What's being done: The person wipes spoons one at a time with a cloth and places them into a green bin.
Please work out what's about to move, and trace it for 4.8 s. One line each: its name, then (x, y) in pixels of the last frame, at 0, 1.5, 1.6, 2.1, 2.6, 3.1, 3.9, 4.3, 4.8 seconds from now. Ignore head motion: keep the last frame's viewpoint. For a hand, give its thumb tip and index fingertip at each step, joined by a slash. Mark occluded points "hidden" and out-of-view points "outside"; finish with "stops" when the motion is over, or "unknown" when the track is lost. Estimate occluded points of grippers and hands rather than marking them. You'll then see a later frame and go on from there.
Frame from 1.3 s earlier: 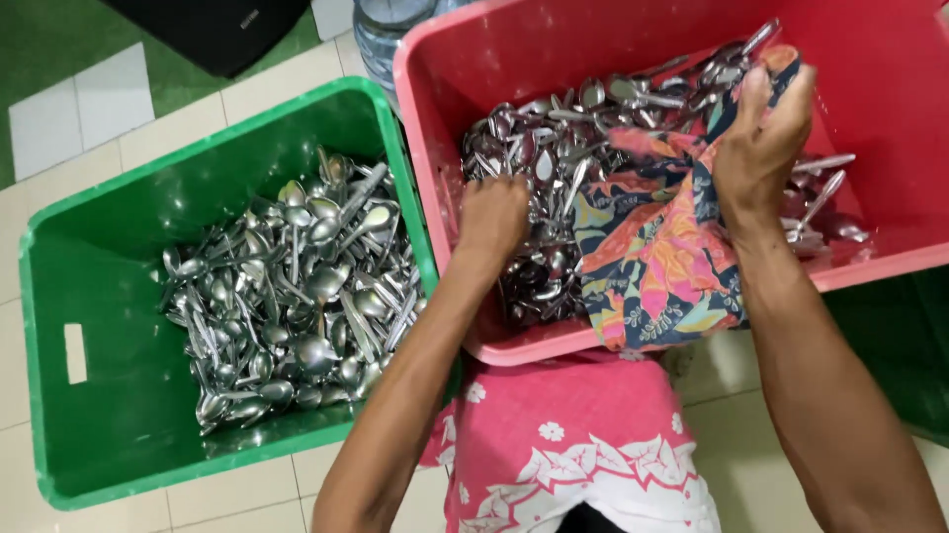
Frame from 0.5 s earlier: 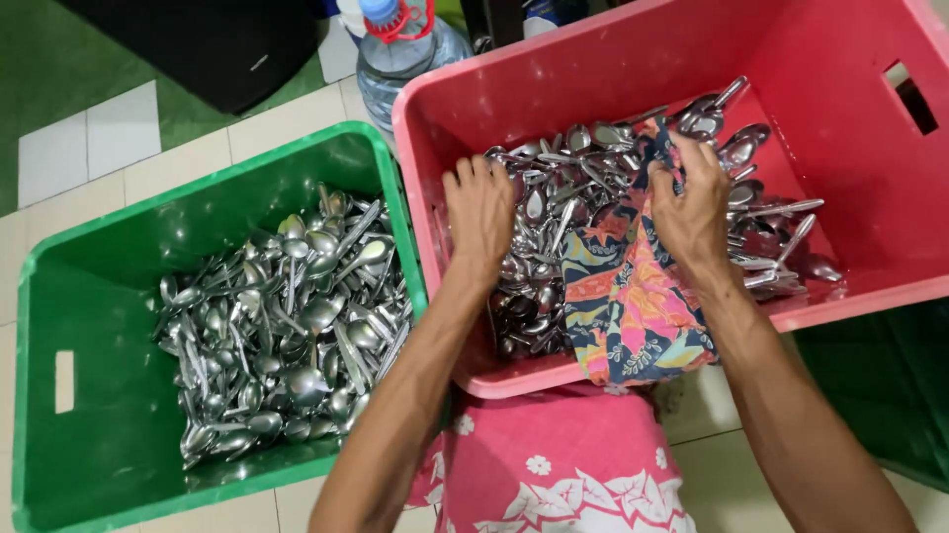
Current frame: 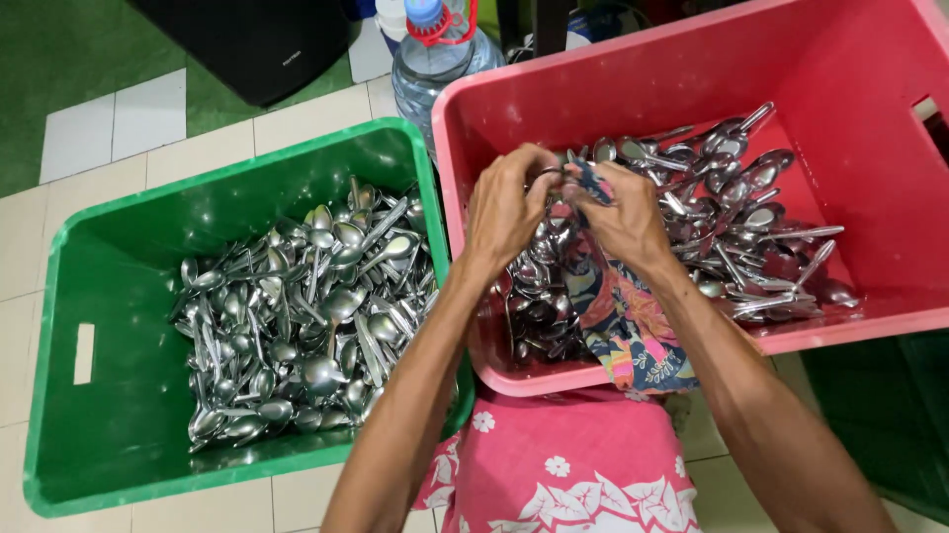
floral cloth: (623, 303) (620, 300) (613, 313) (609, 327) (622, 282) (618, 315) (627, 309) (625, 328) (634, 316)
metal spoon: (546, 178) (549, 193) (555, 199) (567, 207) (548, 208) (577, 230) (592, 201) (559, 266) (522, 230)
left hand: (553, 173)/(550, 162) (540, 218)/(557, 225) (544, 221)/(561, 234) (556, 231)/(570, 256) (541, 224)/(549, 230) (571, 244)/(577, 252) (571, 241)/(573, 228) (535, 186)/(566, 187) (493, 189)/(520, 174)
right hand: (563, 195)/(563, 170) (623, 182)/(625, 157) (605, 185)/(612, 172) (593, 203)/(586, 199) (666, 151)/(665, 160) (583, 197)/(584, 211) (603, 192)/(587, 198) (560, 223)/(562, 237) (552, 275)/(520, 233)

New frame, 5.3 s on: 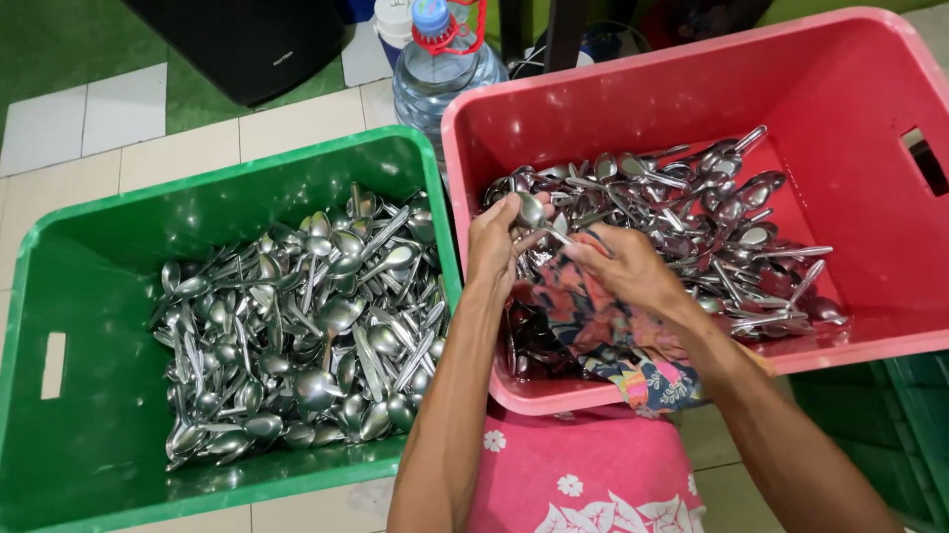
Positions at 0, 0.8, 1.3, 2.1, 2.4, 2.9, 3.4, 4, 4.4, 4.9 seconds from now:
floral cloth: (615, 323) (612, 334) (617, 336) (627, 327) (634, 314) (627, 323) (638, 337) (627, 338) (618, 316) (616, 333)
metal spoon: (549, 230) (551, 229) (563, 235) (579, 221) (606, 219) (596, 229) (587, 207) (556, 240) (539, 211) (584, 255)
left hand: (511, 196)/(534, 194) (533, 196)/(553, 202) (537, 194)/(563, 202) (573, 228)/(584, 235) (581, 243)/(600, 246) (582, 239)/(584, 247) (586, 235)/(590, 219) (529, 190)/(554, 190) (524, 192)/(546, 174) (556, 188)/(567, 184)
right hand: (571, 245)/(587, 259) (564, 246)/(567, 247) (585, 273)/(583, 269) (587, 218)/(581, 180) (637, 168)/(619, 166) (612, 187)/(614, 165) (607, 184)/(602, 202) (560, 245)/(554, 248) (616, 201)/(605, 217) (572, 213)/(578, 213)

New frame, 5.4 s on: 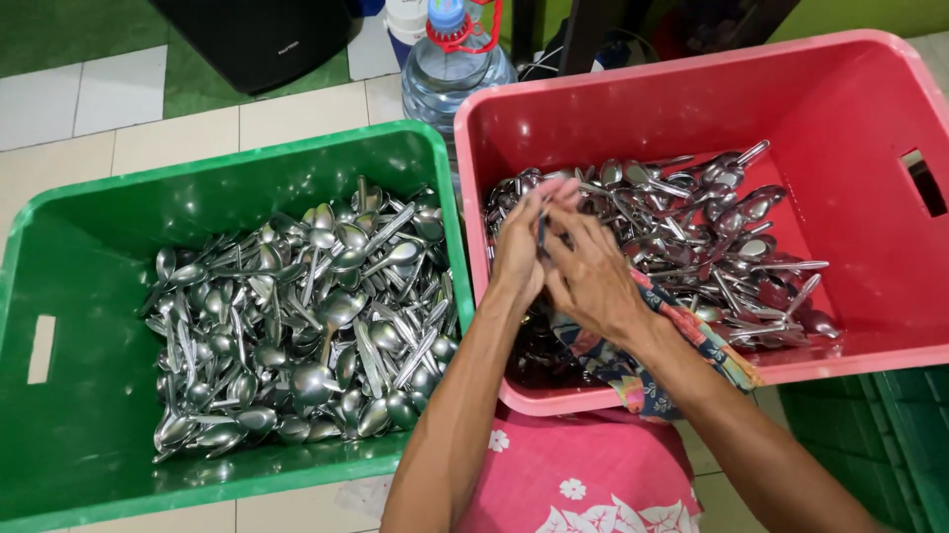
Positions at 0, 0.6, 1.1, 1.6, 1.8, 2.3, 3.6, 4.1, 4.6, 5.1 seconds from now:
floral cloth: (635, 348) (616, 337) (628, 331) (657, 288) (669, 273) (641, 308) (627, 330) (657, 340) (692, 307) (693, 329)
metal spoon: (546, 237) (559, 218) (580, 209) (587, 191) (592, 190) (579, 168) (551, 256) (513, 221) hidden hidden
left hand: (524, 192)/(556, 181) (536, 194)/(569, 197) (572, 222)/(582, 246) (607, 229)/(583, 223) (593, 229)/(590, 241) (564, 192)/(591, 201) (558, 194)/(565, 184) (504, 159)/(509, 158) (377, 202)/(352, 177) (587, 242)/(582, 239)
right hand: (554, 265)/(545, 223) (585, 246)/(595, 255) (588, 211)/(588, 186) (704, 164)/(682, 171) (755, 143)/(724, 160) (629, 222)/(625, 192) (571, 237)/(573, 211) (542, 288)/(554, 241) (763, 238)/(758, 222) (743, 268)/(770, 263)

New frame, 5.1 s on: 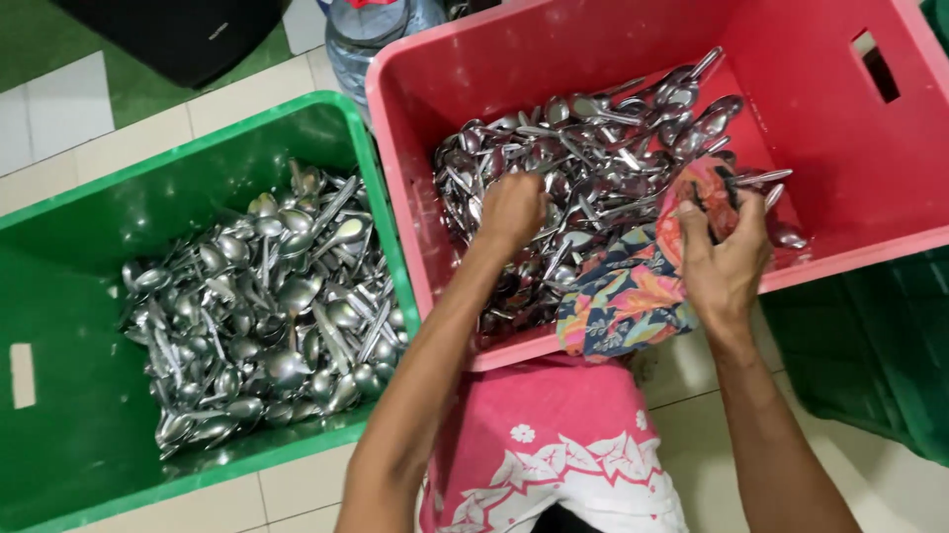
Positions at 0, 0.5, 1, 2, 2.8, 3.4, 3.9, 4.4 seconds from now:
floral cloth: (645, 278) (631, 280) (612, 265) (588, 278) (578, 277) stops
metal spoon: hidden hidden (488, 135) (496, 167) (502, 167) (500, 170) (503, 176) (508, 164)
left hand: (538, 198)/(534, 196) (564, 229)/(555, 219) (482, 163)/(471, 154) (493, 181)/(493, 188) (485, 177)/(493, 191) (494, 177)/(504, 199) (497, 192)/(498, 189) (503, 193)/(503, 193)
right hand: (688, 205)/(719, 195) (677, 211)/(708, 201) (607, 128)/(639, 96) (504, 179)/(516, 167) (536, 155)/(555, 132) (531, 156)/(528, 129) (516, 166)/(509, 139) (513, 159)/(518, 161)

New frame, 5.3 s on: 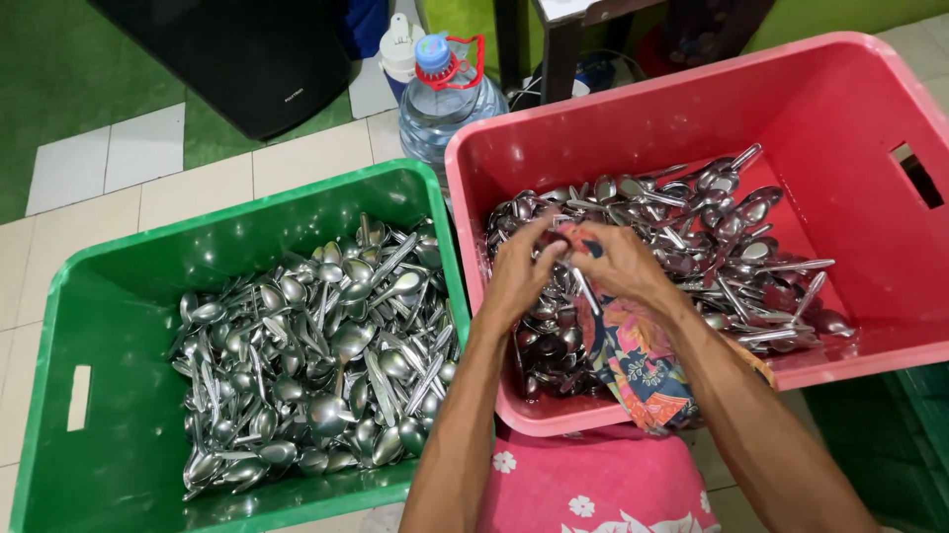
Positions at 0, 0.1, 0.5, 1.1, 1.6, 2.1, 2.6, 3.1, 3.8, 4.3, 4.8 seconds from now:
floral cloth: (641, 348) (640, 348) (646, 338) (636, 342) (626, 320) (629, 348) (625, 327) (618, 353) (626, 356) (625, 333) (647, 305)
metal spoon: (575, 272) (563, 255) (543, 221) (542, 217) (568, 227) (573, 221) (562, 220) (544, 204) (519, 218) (553, 227) (336, 256)
left hand: (564, 241)/(544, 198) (558, 244)/(560, 230) (527, 223)/(522, 214) (535, 224)/(539, 212) (523, 233)/(526, 218) (575, 233)/(577, 239) (559, 240)/(570, 249) (505, 211)/(546, 203) (512, 217)/(530, 210) (540, 218)/(544, 219) (463, 200)/(454, 179)
right hand: (578, 254)/(586, 251) (564, 259)/(572, 247) (587, 222)/(600, 192) (562, 230)/(576, 219) (622, 181)/(623, 186) (591, 207)/(583, 199) (597, 208)/(597, 182) (541, 254)/(538, 230) (554, 276)/(541, 257) (590, 216)/(586, 194) (670, 180)/(683, 165)

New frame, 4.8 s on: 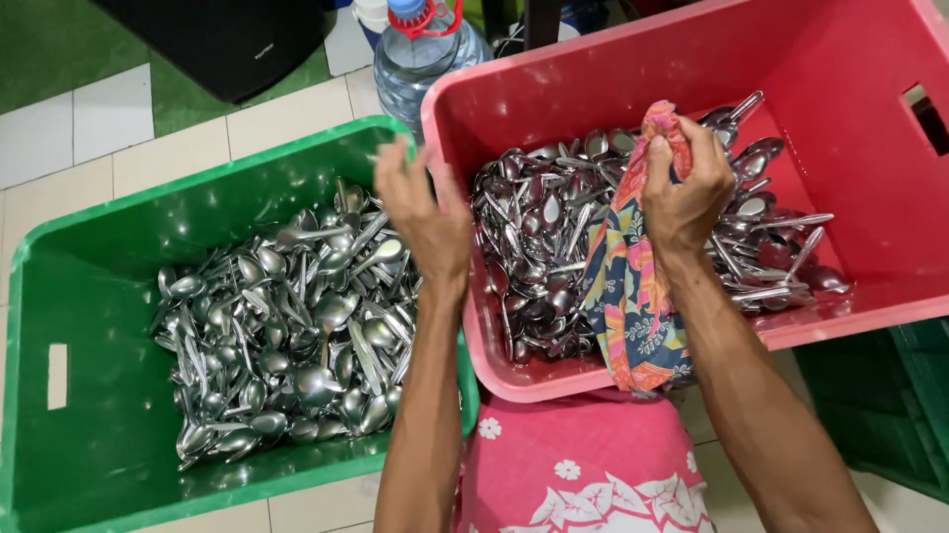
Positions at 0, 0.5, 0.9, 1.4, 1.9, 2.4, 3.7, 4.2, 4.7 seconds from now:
floral cloth: (638, 274) (653, 276) (644, 271) (647, 273) (644, 270) (645, 285) (624, 294) (626, 313) (633, 306)
metal spoon: hidden hidden hidden (560, 189) (492, 188) (549, 169) (555, 196) (558, 178) (569, 212)
left hand: (440, 171)/(430, 148) (568, 224)/(568, 222) (581, 233)/(576, 235) (568, 209)/(554, 187) (485, 191)/(484, 188) (532, 207)/(530, 216) (529, 217)/(535, 236) (538, 221)/(543, 225) (554, 230)/(562, 244)
right hand: (661, 139)/(675, 122) (723, 137)/(727, 124) (702, 136)/(712, 125) (697, 139)/(708, 126) (691, 137)/(705, 124) (640, 152)/(656, 126) (617, 161)/(622, 145) (571, 200)/(567, 177) (589, 182)/(587, 170)

